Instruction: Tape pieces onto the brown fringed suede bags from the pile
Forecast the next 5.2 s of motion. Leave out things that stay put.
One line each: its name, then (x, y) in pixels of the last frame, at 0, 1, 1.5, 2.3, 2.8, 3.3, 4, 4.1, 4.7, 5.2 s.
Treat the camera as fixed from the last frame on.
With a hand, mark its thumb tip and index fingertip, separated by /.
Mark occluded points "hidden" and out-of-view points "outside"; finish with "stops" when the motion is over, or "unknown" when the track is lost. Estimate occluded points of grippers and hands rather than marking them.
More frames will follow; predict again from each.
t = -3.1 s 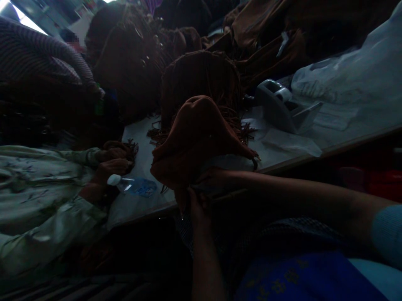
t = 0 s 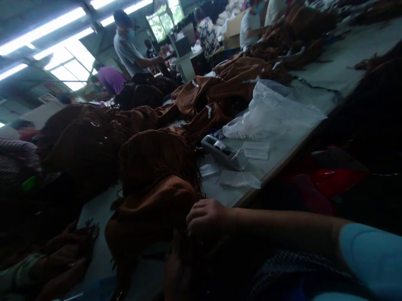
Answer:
small translucent wrapping sheet: (210, 171) (206, 170) (198, 236) (189, 241) (189, 244) (188, 244) (192, 242) (193, 240) (194, 234) (193, 237)
left hand: (180, 234)/(179, 227) (184, 241)/(175, 231) (175, 240)/(178, 234) (182, 235)/(179, 236) (182, 234)/(177, 236) (178, 234)/(176, 234) (180, 231)/(176, 235) (179, 231)/(176, 238) (180, 240)/(180, 237) (187, 234)/(187, 233)
right hand: (191, 233)/(189, 229) (204, 165)/(204, 165) (189, 232)/(191, 230) (185, 229)/(188, 230) (185, 234)/(188, 233) (186, 242)/(187, 239) (186, 237)/(194, 239) (181, 232)/(189, 233) (187, 229)/(187, 228) (188, 232)/(187, 231)

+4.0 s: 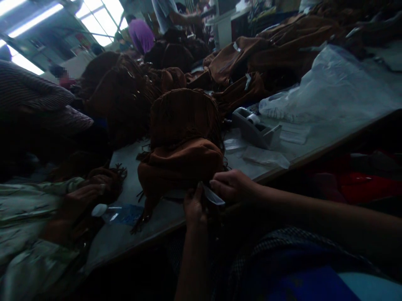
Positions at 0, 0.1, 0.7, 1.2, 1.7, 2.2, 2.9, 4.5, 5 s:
strip of clear tape: hidden hidden hidden hidden hidden hidden hidden (262, 119) (278, 130)
left hand: (203, 184)/(197, 188) (202, 183)/(197, 190) (200, 192)/(200, 191) (208, 189)/(208, 189) (206, 185)/(209, 186) (206, 184)/(211, 188) (203, 188)/(200, 191) unknown
right hand: (212, 187)/(216, 192) (205, 184)/(211, 188) (208, 186)/(206, 186) (208, 188)/(206, 188) (214, 194)/(208, 185) (215, 198)/(214, 192) (201, 187)/(207, 191) (264, 120)/(268, 125) (278, 133)/(282, 138)

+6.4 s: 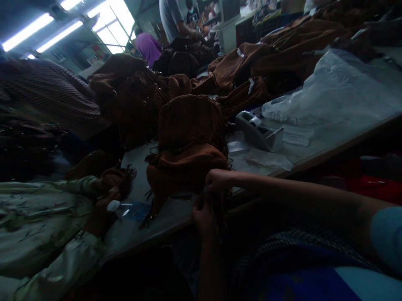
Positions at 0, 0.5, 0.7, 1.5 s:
small translucent wrapping sheet: (208, 201) (208, 213) (208, 214) (214, 213)
left hand: (208, 192)/(207, 190) (206, 198)/(204, 193) stops
right hand: (209, 191)/(212, 193) (210, 193)/(209, 195) (207, 194)/(208, 195) (202, 196)/(201, 198)

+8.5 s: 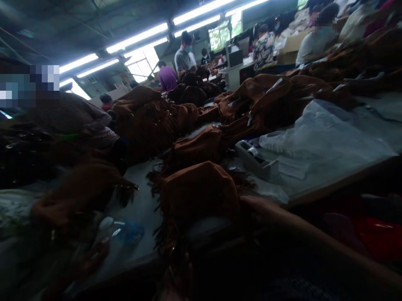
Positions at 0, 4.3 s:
right hand: (250, 215)/(235, 199) (240, 213)/(237, 214)

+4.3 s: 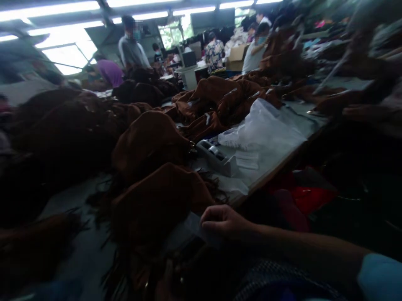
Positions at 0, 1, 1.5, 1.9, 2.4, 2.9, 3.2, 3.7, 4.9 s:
small translucent wrapping sheet: (201, 229) (178, 269) (171, 286) (173, 288) (173, 295) (174, 295) (175, 293) (184, 294) (171, 275)
right hand: (204, 224)/(203, 223) (178, 271)/(183, 264) (162, 284)/(176, 276) (159, 280)/(166, 281) (158, 278)/(164, 279) (159, 283)/(166, 280) (160, 284)/(163, 284) (179, 276)/(180, 275) (168, 256)/(170, 258)

